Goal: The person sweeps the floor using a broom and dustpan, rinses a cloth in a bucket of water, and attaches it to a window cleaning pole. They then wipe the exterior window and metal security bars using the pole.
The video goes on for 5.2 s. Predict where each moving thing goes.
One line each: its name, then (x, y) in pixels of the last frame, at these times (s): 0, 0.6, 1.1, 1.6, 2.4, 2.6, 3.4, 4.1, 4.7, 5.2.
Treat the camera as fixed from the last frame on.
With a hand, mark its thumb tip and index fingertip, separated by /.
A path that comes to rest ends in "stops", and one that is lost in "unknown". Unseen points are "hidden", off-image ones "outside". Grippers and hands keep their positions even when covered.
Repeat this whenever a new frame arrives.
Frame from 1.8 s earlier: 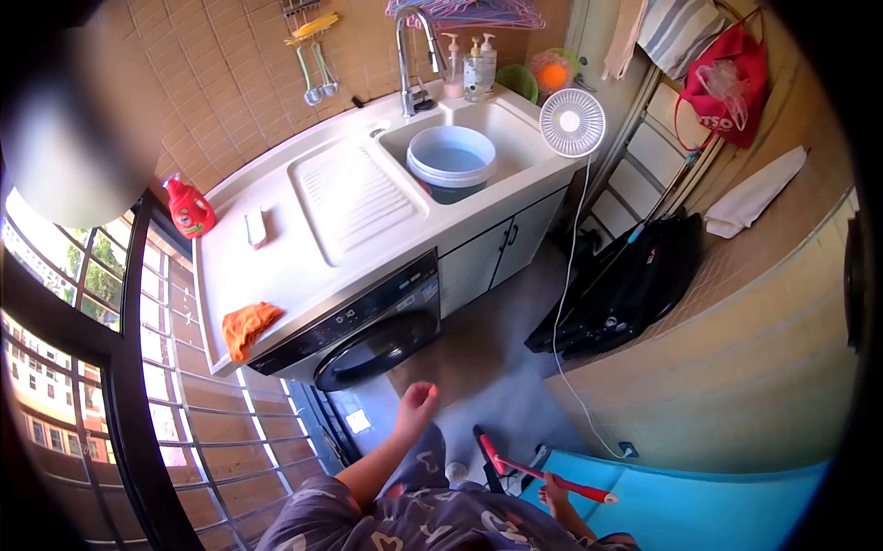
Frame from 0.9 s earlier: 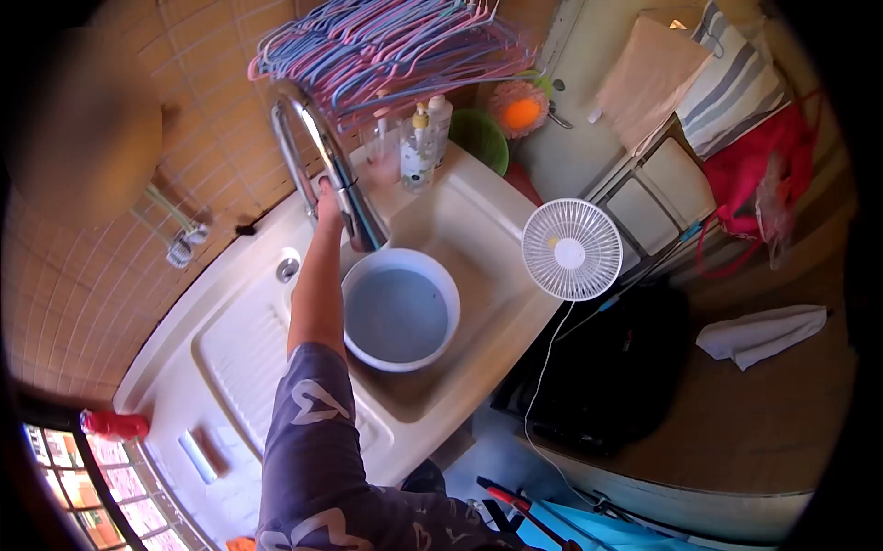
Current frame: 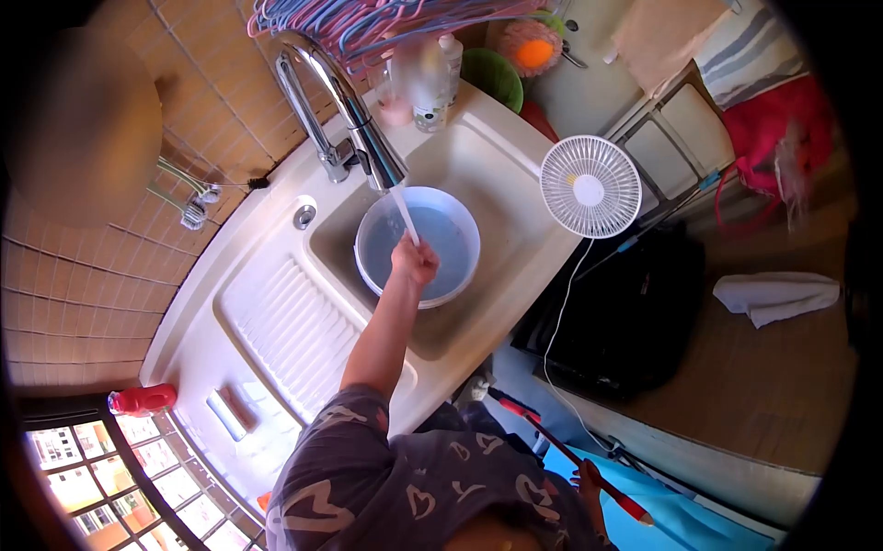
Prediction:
red broom: (563, 448) (570, 455) (568, 451) (566, 449) (648, 444) (649, 428) (523, 440) (466, 538) outside (322, 525)
small orange-red piece: hidden (422, 248) hidden hidden hidden (278, 361) stops
left hand: (411, 233)/(418, 234) (419, 237)/(423, 237) (424, 226)/(426, 233) (374, 146)/(366, 141) (280, 354)/(270, 347) (278, 372)/(266, 362) (406, 514)/(401, 509) outside outside outside
right hand: (582, 463)/(584, 459) (586, 463)/(587, 459) (585, 463)/(587, 459) (588, 467)/(590, 464) (586, 420)/(588, 416) (578, 414)/(580, 410) (546, 441)/(539, 427) (478, 536)/(470, 532) outside (333, 533)/(333, 530)

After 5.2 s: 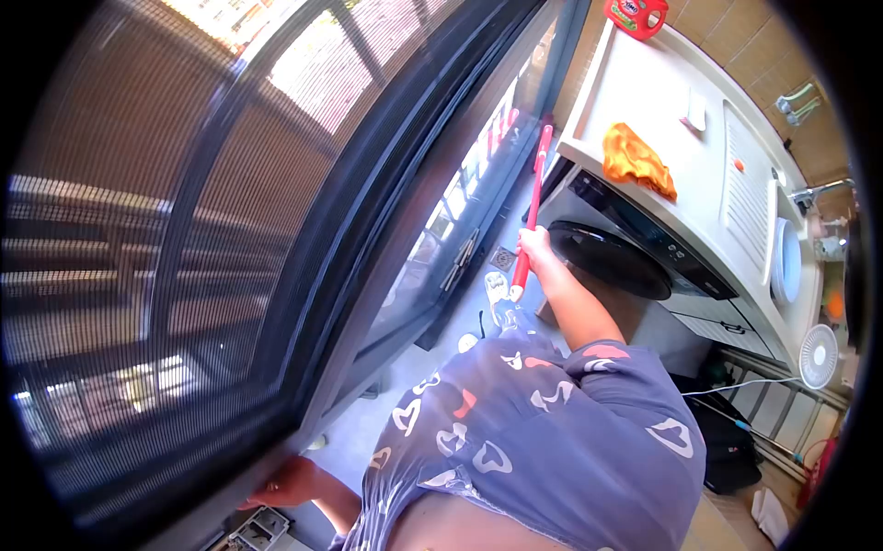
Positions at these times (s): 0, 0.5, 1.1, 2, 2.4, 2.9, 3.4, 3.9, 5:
red broom: (533, 214) (537, 163) (537, 231) (523, 172) (539, 182) (533, 239) (538, 335) (542, 335) (538, 362)
right hand: (519, 231)/(522, 230) (525, 172)/(526, 174) (542, 253)/(539, 252) (512, 191)/(513, 195) (531, 207)/(536, 210) (532, 275)/(530, 274) (551, 368)/(551, 372) (546, 373)/(549, 353) (543, 392)/(542, 380)

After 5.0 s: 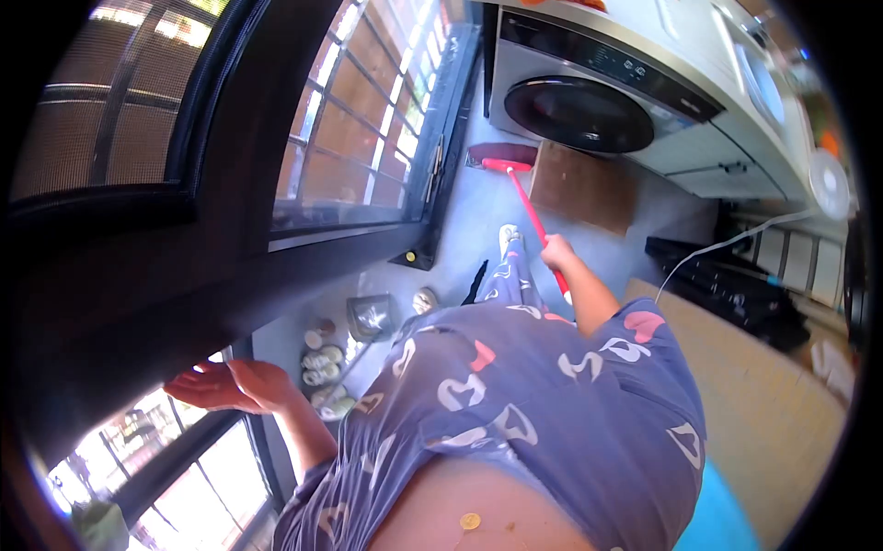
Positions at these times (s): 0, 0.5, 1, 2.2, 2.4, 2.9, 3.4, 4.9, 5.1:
red broom: (534, 220) (481, 339) (480, 309) (460, 423) (473, 404) (387, 420) (314, 442) (366, 407) (415, 398)
gray long-handled dustpan: (370, 318) (370, 318) (370, 318) (368, 323) (373, 329) (381, 328) (375, 334) (436, 315) (480, 291)
left hand: (226, 357)/(166, 382) (238, 394)/(211, 381) (268, 419)/(255, 405) (324, 422)/(318, 415) (317, 421)/(317, 411) (326, 422)/(327, 410) (342, 429)/(326, 404) (384, 420)/(384, 411) (439, 409)/(438, 401)
right hand: (550, 251)/(546, 241) (490, 377)/(490, 366) (482, 343)/(488, 332) (466, 460)/(473, 446) (469, 430)/(474, 418) (400, 443)/(402, 442) (318, 452)/(319, 449) (455, 467)/(454, 459) (468, 456)/(472, 445)

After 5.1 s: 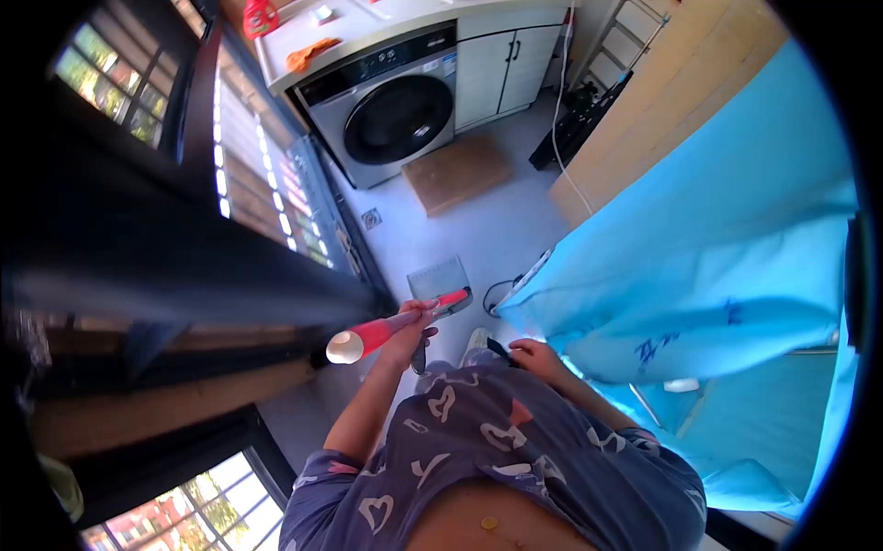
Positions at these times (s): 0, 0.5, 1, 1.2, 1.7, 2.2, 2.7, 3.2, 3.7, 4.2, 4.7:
red broom: (404, 320) (483, 134) (583, 15) outside outside outside outside (586, 11) (599, 27) (599, 11) outside
gray long-handled dustpan: (439, 285) (456, 145) (490, 44) outside outside outside (587, 15) (583, 34) (585, 34) (584, 16) hidden
left hand: (431, 311)/(426, 308) (490, 155)/(480, 154) (513, 48)/(512, 41) (456, 40)/(463, 43) (427, 7)/(432, 9) outside outside outside stops
right hand: (512, 350)/(509, 345) (463, 182)/(478, 183) (572, 41)/(580, 44) outside unknown

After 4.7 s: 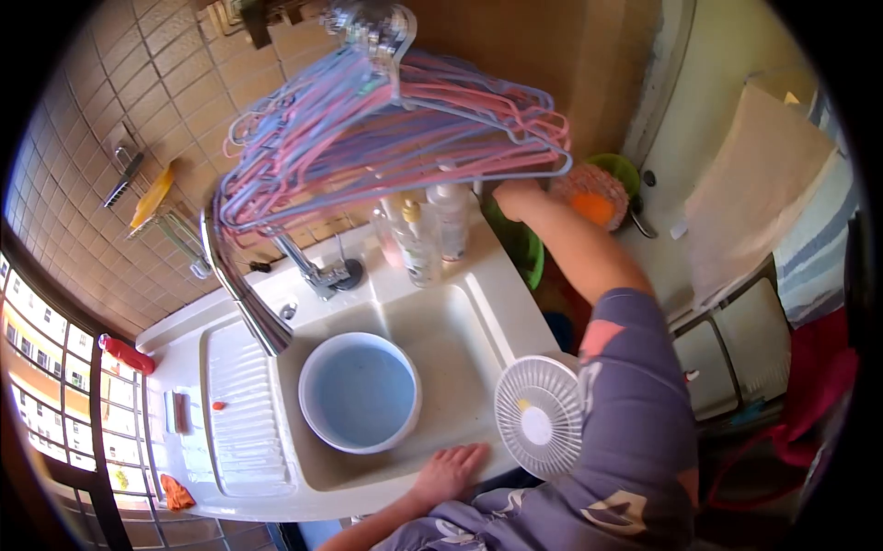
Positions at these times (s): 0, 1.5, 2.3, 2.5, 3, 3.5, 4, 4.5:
metal window cleaning pole with white head: (480, 189) (503, 204) (542, 210) (551, 197) (547, 199) (539, 215) (548, 234) (548, 257)
right hand: (496, 185)/(496, 174) (502, 182)/(498, 170) (538, 188)/(545, 187) (549, 172)/(551, 172) (544, 173)/(544, 171) (539, 179)/(535, 193) (542, 231)/(553, 251) (545, 263)/(546, 266)

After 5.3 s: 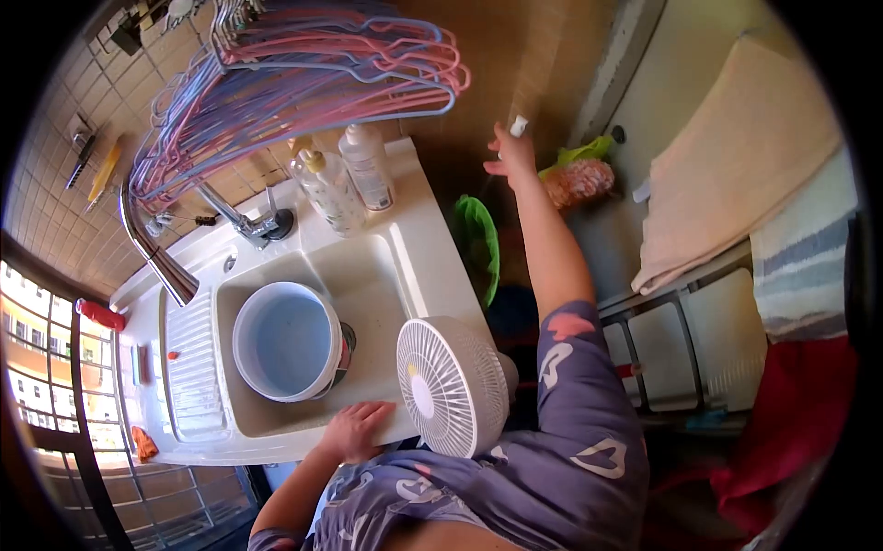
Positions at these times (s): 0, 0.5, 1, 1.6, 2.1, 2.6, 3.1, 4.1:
metal window cleaning pole with white head: (517, 129) (534, 107) (554, 124) (108, 210) hidden (239, 194) (85, 334) (66, 375)
left hand: (383, 444)/(391, 403) (384, 447)/(392, 407) (386, 448)/(393, 405) (335, 463)/(329, 435) (222, 473)/(215, 459) (166, 468)/(158, 452) unknown
right hand: (494, 125)/(497, 138) (563, 23)/(557, 39) unknown

